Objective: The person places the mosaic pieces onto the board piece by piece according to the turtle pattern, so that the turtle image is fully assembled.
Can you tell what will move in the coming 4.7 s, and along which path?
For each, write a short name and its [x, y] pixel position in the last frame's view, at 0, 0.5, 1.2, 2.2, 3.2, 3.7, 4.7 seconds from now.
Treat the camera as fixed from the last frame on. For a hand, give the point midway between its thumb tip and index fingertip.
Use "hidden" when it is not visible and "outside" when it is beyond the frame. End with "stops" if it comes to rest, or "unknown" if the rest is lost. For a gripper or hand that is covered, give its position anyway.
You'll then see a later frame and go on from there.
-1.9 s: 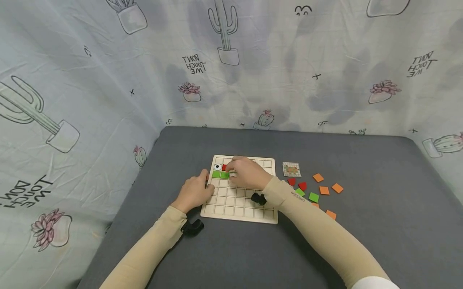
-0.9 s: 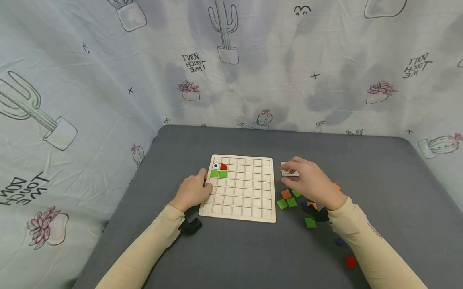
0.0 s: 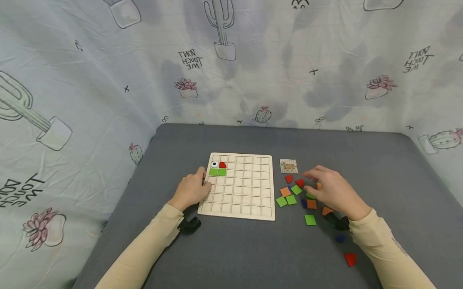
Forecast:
green square tile: [310, 195] [310, 195] [312, 191] [288, 184] [232, 176] [223, 176] [222, 178]
right hand: [303, 185] [305, 192] [307, 193] [283, 186] [227, 179] [217, 179] [217, 183]

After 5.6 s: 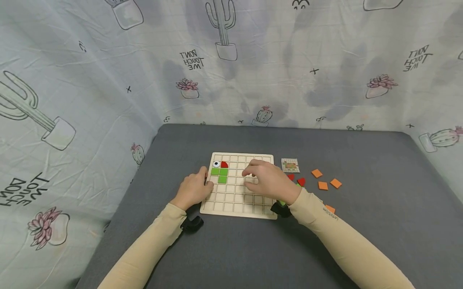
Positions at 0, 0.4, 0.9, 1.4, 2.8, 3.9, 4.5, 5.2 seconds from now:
red quarter-circle tile: [302, 181] [302, 181] [302, 181] [302, 181] [302, 181] [304, 185] [304, 183] [275, 180]
right hand: [242, 182] [265, 182] [289, 179] [302, 173] [299, 183] [299, 189] [299, 187] [272, 185]

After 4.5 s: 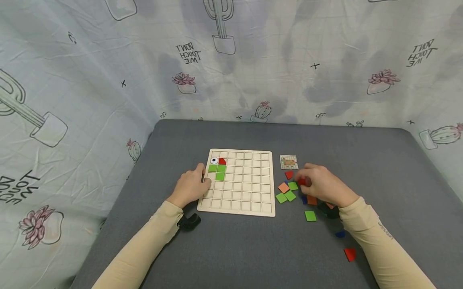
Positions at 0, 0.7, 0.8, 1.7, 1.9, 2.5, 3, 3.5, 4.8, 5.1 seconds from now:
red quarter-circle tile: [302, 181] [272, 179] [266, 179] [225, 182] [221, 182] stops
right hand: [297, 186] [269, 184] [263, 184] [220, 184] [216, 185] [214, 187] [215, 187] [231, 184] [280, 184] [282, 186]

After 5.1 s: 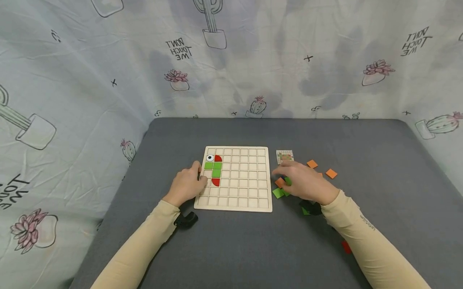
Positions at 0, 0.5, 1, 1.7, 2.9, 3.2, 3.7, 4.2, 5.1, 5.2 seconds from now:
orange square tile: [280, 183] [280, 183] [280, 183] [279, 180] [229, 171] [225, 171] stops
right hand: [278, 181] [278, 186] [278, 187] [274, 185] [225, 176] [221, 175] [223, 177] [224, 174] [267, 176] [272, 175]

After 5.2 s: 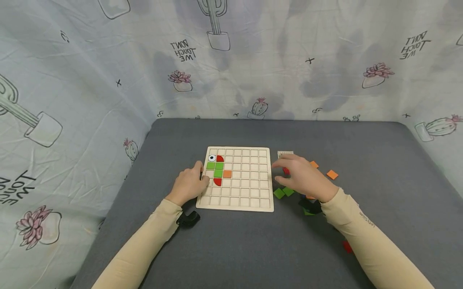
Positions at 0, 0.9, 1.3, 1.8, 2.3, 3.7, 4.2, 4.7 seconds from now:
orange square tile: [319, 176] [319, 176] [319, 177] [319, 177] [319, 178] [256, 173] [233, 175] [226, 179]
right hand: [273, 175] [313, 175] [315, 178] [314, 181] [314, 182] [253, 178] [228, 180] [222, 183]

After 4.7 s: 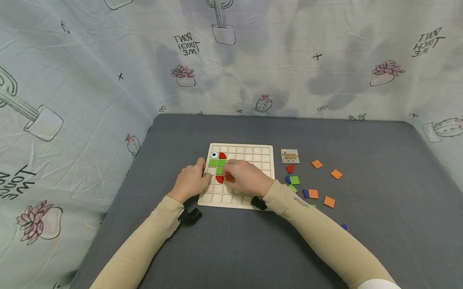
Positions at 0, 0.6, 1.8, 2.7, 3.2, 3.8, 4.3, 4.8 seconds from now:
right hand: [225, 181] [226, 184] [272, 177] [320, 166] [331, 167] [330, 175] stops

